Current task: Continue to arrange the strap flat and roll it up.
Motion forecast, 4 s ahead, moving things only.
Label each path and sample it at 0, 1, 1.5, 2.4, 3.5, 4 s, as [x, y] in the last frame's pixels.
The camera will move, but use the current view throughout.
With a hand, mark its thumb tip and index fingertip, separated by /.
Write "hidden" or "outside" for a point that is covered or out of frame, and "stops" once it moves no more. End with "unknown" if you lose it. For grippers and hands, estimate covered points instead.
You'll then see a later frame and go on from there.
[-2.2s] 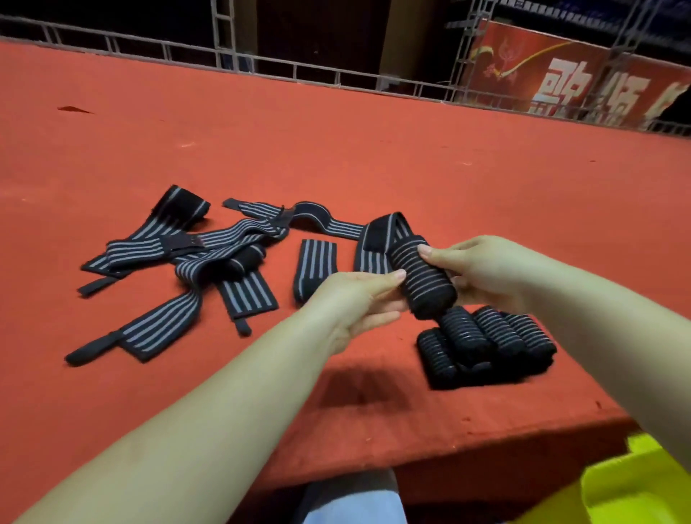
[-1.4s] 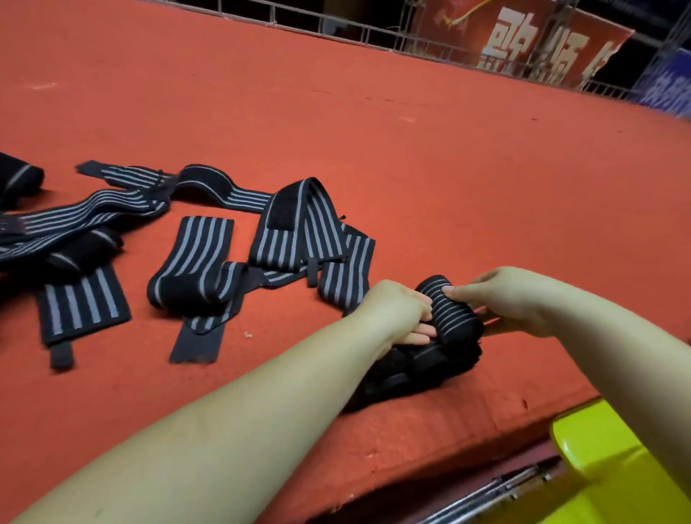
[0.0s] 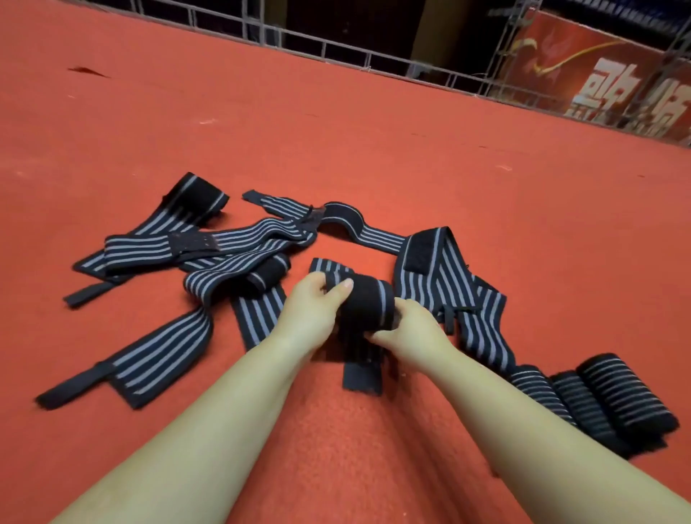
black strap with gray stripes: [362, 303] [247, 417] [162, 396] [242, 490] [256, 493] [256, 493]
black strap with gray stripes: [205, 290] [205, 290] [205, 290] [205, 290] [205, 290] [131, 310]
left hand: [346, 279]/[348, 288] [146, 352]/[148, 281] [0, 362]/outside [65, 478]/[37, 423] [206, 388]/[187, 355] [162, 345]/[134, 333]
right hand: [360, 334]/[366, 311] [301, 335]/[288, 405] [240, 451]/[242, 441] [291, 497]/[334, 469] [291, 404]/[303, 386] [165, 338]/[171, 342]

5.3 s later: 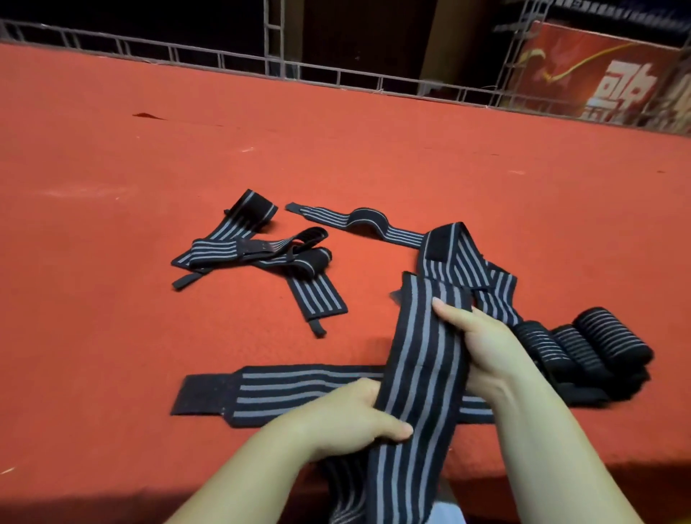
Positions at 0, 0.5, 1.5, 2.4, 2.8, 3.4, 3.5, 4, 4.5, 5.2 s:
black strap with gray stripes: [419, 394] [377, 386] [391, 390] [337, 399] [330, 401] [330, 398] [332, 398] [337, 403] [373, 397] [382, 393]
left hand: [415, 425]/[430, 411] [326, 300]/[332, 319] [211, 320]/[226, 307] [197, 380]/[194, 388] [191, 381]/[178, 392] [183, 384]/[174, 393] [184, 384]/[174, 393] [243, 366]/[226, 371] [246, 368]/[217, 380] [364, 379]/[330, 387]
right hand: [425, 304]/[410, 302] [368, 413]/[356, 395] [305, 366]/[279, 349] [253, 368]/[277, 377] [249, 375]/[278, 386] [244, 372]/[272, 385] [243, 374]/[272, 387] [240, 386]/[281, 383] [370, 389]/[409, 372] [464, 377]/[490, 361]

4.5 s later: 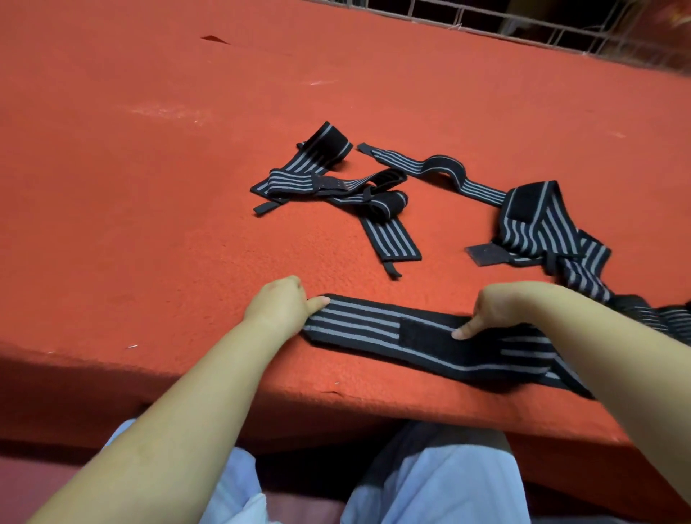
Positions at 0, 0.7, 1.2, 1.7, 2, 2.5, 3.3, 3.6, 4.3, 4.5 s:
black strap with gray stripes: [372, 350] [372, 350] [430, 364] [355, 355] [283, 337] [312, 342] [370, 358] [383, 365] [445, 360] [375, 447]
black strap with gray stripes: [443, 344] [459, 341] [451, 342] [370, 331] [336, 319] [345, 322] [379, 341] [396, 341] [452, 366] [380, 462]
left hand: [326, 295]/[299, 302] [441, 323]/[407, 326] [452, 316]/[426, 298] [359, 301]/[327, 297] [448, 333]/[434, 302] [452, 342]/[438, 308] [421, 315]/[391, 306] [333, 303]/[298, 309] [384, 370]/[331, 335] [399, 352]/[347, 318]
right hand: [446, 334]/[482, 326] [554, 338]/[583, 327] [487, 323]/[497, 316] [431, 312]/[454, 323] [443, 330]/[453, 324] [518, 353]/[550, 361] [437, 316]/[455, 330] [480, 324]/[508, 346] [353, 401]/[405, 400] [353, 384]/[381, 420]

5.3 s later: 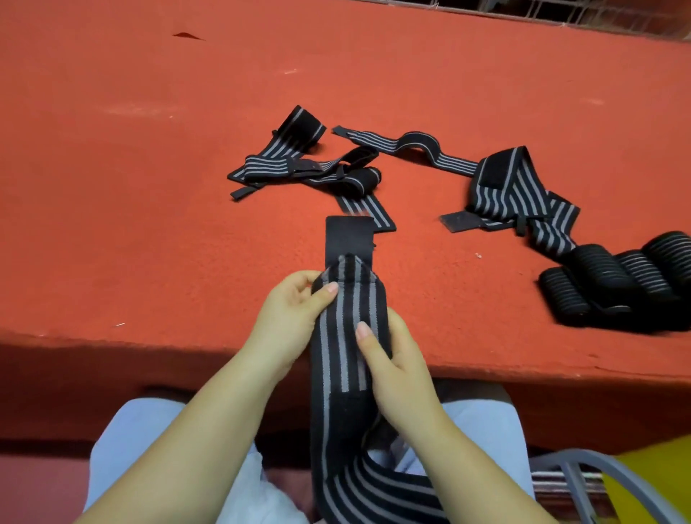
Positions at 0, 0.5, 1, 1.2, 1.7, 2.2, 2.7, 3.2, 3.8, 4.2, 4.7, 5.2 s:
black strap with gray stripes: [348, 394] [351, 369] [364, 339] [359, 331] [376, 325] [371, 342] [376, 327] [374, 303] [382, 317] [366, 296] [381, 317] [364, 290]
black strap with gray stripes: [348, 394] [353, 358] [364, 339] [359, 331] [376, 325] [371, 342] [376, 327] [374, 303] [382, 317] [366, 296] [381, 317] [364, 290]
left hand: [336, 283]/[343, 281] [333, 288]/[354, 275] [373, 261]/[371, 253] [362, 242]/[362, 236] [379, 294]/[380, 276] [357, 301]/[372, 301] [369, 279]/[381, 280] [362, 285]/[367, 261] [381, 287]/[382, 257] [354, 279]/[355, 255] [344, 288]/[370, 269] [356, 305]/[350, 252]
right hand: [355, 325]/[351, 299] [374, 276]/[346, 293] [373, 261]/[373, 254] [376, 269]/[357, 277] [391, 280]/[377, 282] [403, 271]/[376, 278] [400, 276]/[395, 267] [397, 274]/[382, 277] [391, 285]/[409, 253] [389, 283]/[371, 293] [391, 287]/[386, 265] [363, 312]/[370, 260]

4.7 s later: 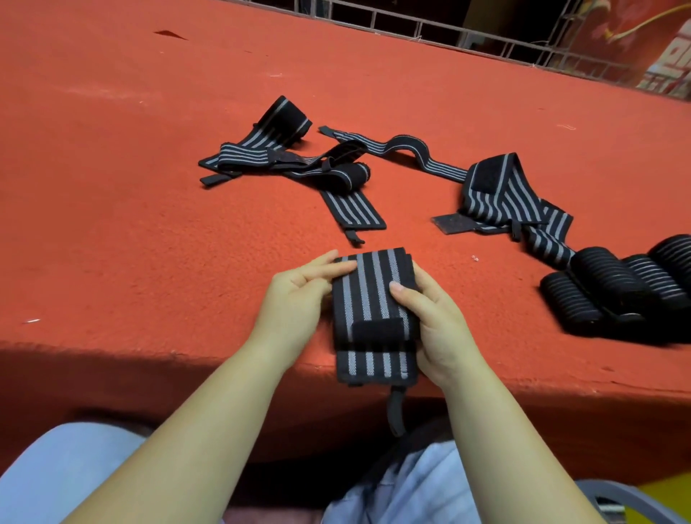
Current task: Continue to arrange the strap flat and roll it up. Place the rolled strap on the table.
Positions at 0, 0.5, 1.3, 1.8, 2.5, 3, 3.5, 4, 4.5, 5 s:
black strap with gray stripes: [375, 316] [356, 277] [376, 283] [568, 175] [614, 237] [623, 237] [623, 237] [623, 237] [626, 225] [587, 252]
black strap with gray stripes: [375, 316] [356, 277] [376, 283] [568, 175] [614, 237] [623, 237] [623, 237] [623, 237] [626, 225] [587, 252]
rolled black strap with thin stripes: [610, 279] [610, 279] [610, 279] [610, 279] [610, 279] [567, 258] [581, 220] [610, 167] [607, 209] [596, 283]
left hand: [329, 284]/[361, 261] [344, 301]/[338, 236] [367, 285]/[350, 262] [531, 173]/[536, 175] [550, 256]/[551, 251] [549, 233]/[570, 231] [592, 234]/[594, 207] [583, 192]/[610, 140] [641, 188]/[659, 190] [614, 260]/[608, 273]
right hand: [385, 282]/[378, 258] [353, 309]/[362, 247] [370, 314]/[381, 268] [550, 171]/[549, 180] [609, 233]/[609, 243] [600, 207]/[594, 199] [602, 205]/[599, 205] [623, 177]/[652, 162] [649, 189]/[625, 197] [647, 256]/[642, 261]

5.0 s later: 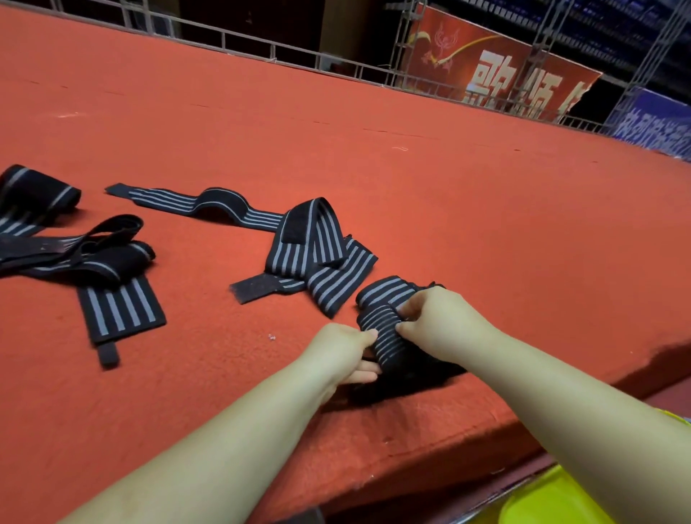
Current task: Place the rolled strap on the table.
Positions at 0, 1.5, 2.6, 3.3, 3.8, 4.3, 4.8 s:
rolled black strap with thin stripes: [387, 335] [417, 326] stops
black strap with gray stripes: [306, 239] [282, 219] [110, 403] [67, 412] [80, 470] [132, 438] [169, 437]
black strap with gray stripes: [339, 277] [331, 255] [314, 278] stops
left hand: [377, 328]/[380, 336] [230, 215]/[234, 212] outside outside outside outside [98, 455]/[136, 394]
right hand: [400, 320]/[404, 320] [272, 256]/[277, 264] [122, 402]/[107, 407] [104, 413]/[98, 394] outside/[77, 463] [197, 417]/[248, 386] [277, 384]/[293, 356]

